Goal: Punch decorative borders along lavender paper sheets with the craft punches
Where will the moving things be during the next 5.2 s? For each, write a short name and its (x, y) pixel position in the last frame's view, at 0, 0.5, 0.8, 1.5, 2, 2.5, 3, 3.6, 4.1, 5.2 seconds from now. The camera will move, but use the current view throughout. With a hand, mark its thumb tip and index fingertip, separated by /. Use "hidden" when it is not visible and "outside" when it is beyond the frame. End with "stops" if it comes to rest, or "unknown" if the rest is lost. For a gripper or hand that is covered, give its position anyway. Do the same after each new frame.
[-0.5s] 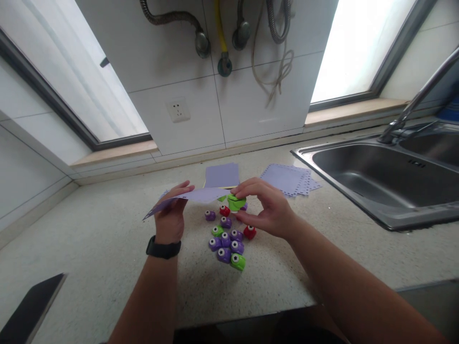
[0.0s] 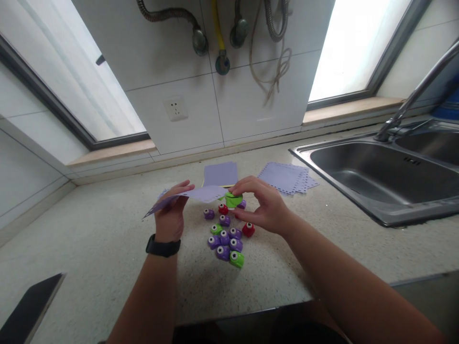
lavender paper sheet: (195, 194) (194, 192) (194, 192) (193, 191) (204, 191) stops
green craft punch: (234, 200) (234, 199) (234, 199) (234, 192) (236, 189) stops
left hand: (190, 194)/(189, 190) (190, 192)/(189, 189) (189, 191)/(188, 188) (194, 197)/(187, 191) (199, 200)/(195, 189) stops
right hand: (233, 212)/(234, 197) (233, 211)/(234, 197) (234, 209)/(234, 196) (233, 205)/(232, 188) (234, 196)/(233, 185) (236, 197)/(233, 186) (235, 194)/(233, 186) (238, 190)/(235, 187) stops

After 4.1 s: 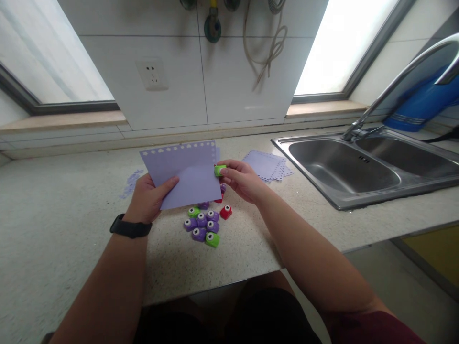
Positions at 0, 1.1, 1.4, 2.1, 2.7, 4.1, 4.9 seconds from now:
right hand: (219, 171)/(217, 167) (218, 172)/(216, 168) (218, 174)/(216, 167) (217, 176)/(215, 170) (219, 173)/(216, 169) (216, 177)/(214, 171) (214, 179)/(215, 174)

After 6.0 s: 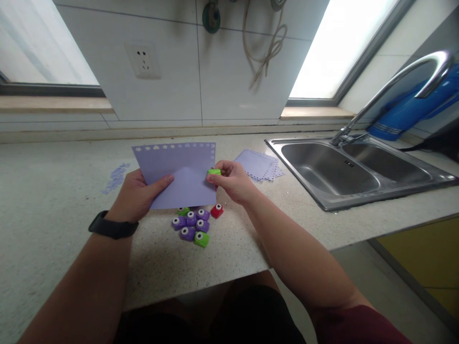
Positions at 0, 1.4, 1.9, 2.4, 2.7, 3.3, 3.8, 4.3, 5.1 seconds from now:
lavender paper sheet: (178, 175) (175, 167) (160, 157) (153, 153) (151, 151) (153, 151) (153, 152) (152, 152) (147, 151)
green craft punch: (214, 175) (220, 165) hidden hidden hidden hidden (203, 184) (198, 184) hidden
green craft punch: (202, 239) (202, 239) (202, 239) (202, 239) (202, 239) (202, 239) (202, 239) (202, 239) (181, 228)
purple craft punch: (187, 233) (187, 233) (187, 233) (187, 233) (187, 233) (187, 233) (187, 233) (187, 233) (165, 235)
purple craft punch: (179, 224) (179, 224) (179, 224) (179, 224) (179, 224) (179, 224) (179, 224) (179, 224) (170, 219)
purple craft punch: (202, 226) (202, 226) (202, 226) (202, 226) (202, 226) (202, 226) (202, 226) (202, 226) (190, 213)
green craft punch: (183, 212) (183, 212) (183, 212) (183, 212) (183, 212) (183, 212) (183, 212) (183, 212) (173, 204)
purple craft punch: (191, 219) (191, 219) (191, 219) (191, 219) (191, 219) (191, 219) (191, 219) (191, 219) (181, 206)
purple craft punch: hidden (213, 185) (213, 185) (213, 185) (210, 186) (207, 191) (205, 191) (205, 191) hidden
left hand: (174, 178)/(170, 169) (165, 172)/(163, 164) (154, 162)/(151, 154) (146, 159)/(142, 151) (145, 158)/(140, 150) (146, 159)/(143, 151) (146, 159)/(142, 150) (145, 159)/(142, 151) (142, 157)/(138, 151)
right hand: (206, 178)/(214, 175) (218, 158)/(217, 164) (217, 171)/(220, 176) (212, 177)/(217, 182) (211, 177)/(214, 181) (207, 181)/(209, 184) (212, 179)/(206, 179) (205, 197)/(202, 186) (182, 231)/(175, 194)

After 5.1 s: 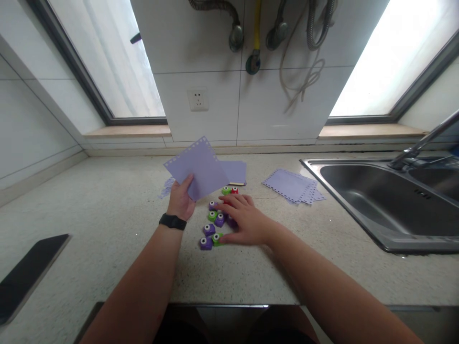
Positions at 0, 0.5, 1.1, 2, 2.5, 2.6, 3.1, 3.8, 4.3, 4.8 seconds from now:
lavender paper sheet: (196, 169) (195, 169) (193, 168) (201, 169) (209, 170) (213, 172) (216, 174) (216, 175) (194, 182) (204, 189)
purple craft punch: hidden hidden hidden (227, 210) (252, 176) (253, 173) (250, 177) (254, 176) (254, 169) (239, 190)
green craft punch: (217, 239) (208, 223) (210, 221) stops
purple craft punch: (206, 243) (195, 226) stops
purple craft punch: (209, 229) (200, 219) stops
purple craft punch: (226, 227) (220, 219) stops
left hand: (193, 174)/(190, 168) (192, 174)/(189, 167) (190, 174)/(187, 168) (198, 178)/(195, 169) (204, 180)/(203, 176) (206, 181)/(206, 177) (209, 180)/(209, 177) (211, 183)/(209, 178) (191, 192)/(189, 187) (196, 197)/(195, 194)
right hand: (219, 242)/(215, 207) (208, 231)/(213, 202) (210, 217)/(218, 202) (236, 217)/(226, 209) (252, 180)/(253, 172) (258, 174)/(256, 170) (253, 177)/(254, 173) (251, 179)/(252, 175) (250, 174)/(254, 169) (236, 196)/(241, 188)

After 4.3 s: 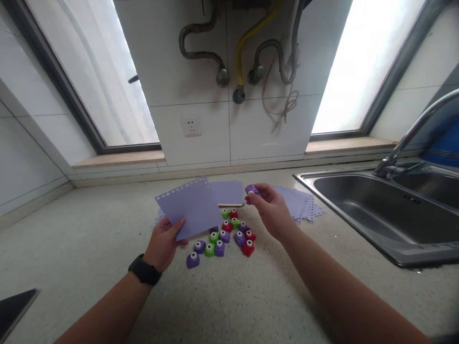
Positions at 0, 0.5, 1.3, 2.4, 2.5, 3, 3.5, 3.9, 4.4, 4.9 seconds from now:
lavender paper sheet: (190, 208) (201, 215) (204, 224) (203, 231) (203, 232) (202, 224) stops
purple craft punch: (252, 190) (238, 213) (238, 221) (238, 227) (239, 228) (238, 224) stops
left hand: (187, 220)/(185, 214) (193, 225)/(191, 221) (196, 226)/(193, 227) unknown
right hand: (248, 196)/(251, 190) (236, 220)/(240, 211) (238, 233)/(241, 216) (238, 241)/(240, 222) (237, 241)/(239, 222) (235, 231)/(236, 218) (232, 232)/(234, 221) (232, 229)/(232, 220) (231, 235)/(231, 223) (231, 230)/(231, 222)

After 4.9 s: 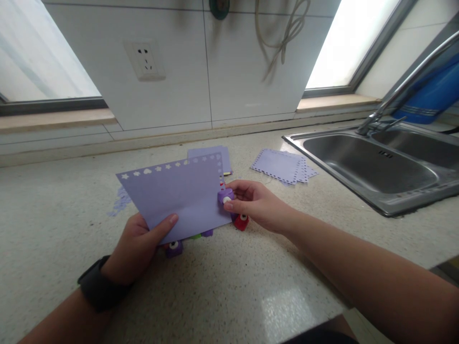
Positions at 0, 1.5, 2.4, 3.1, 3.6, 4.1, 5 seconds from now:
right hand: (222, 207)/(220, 195) (227, 198)/(224, 192) stops

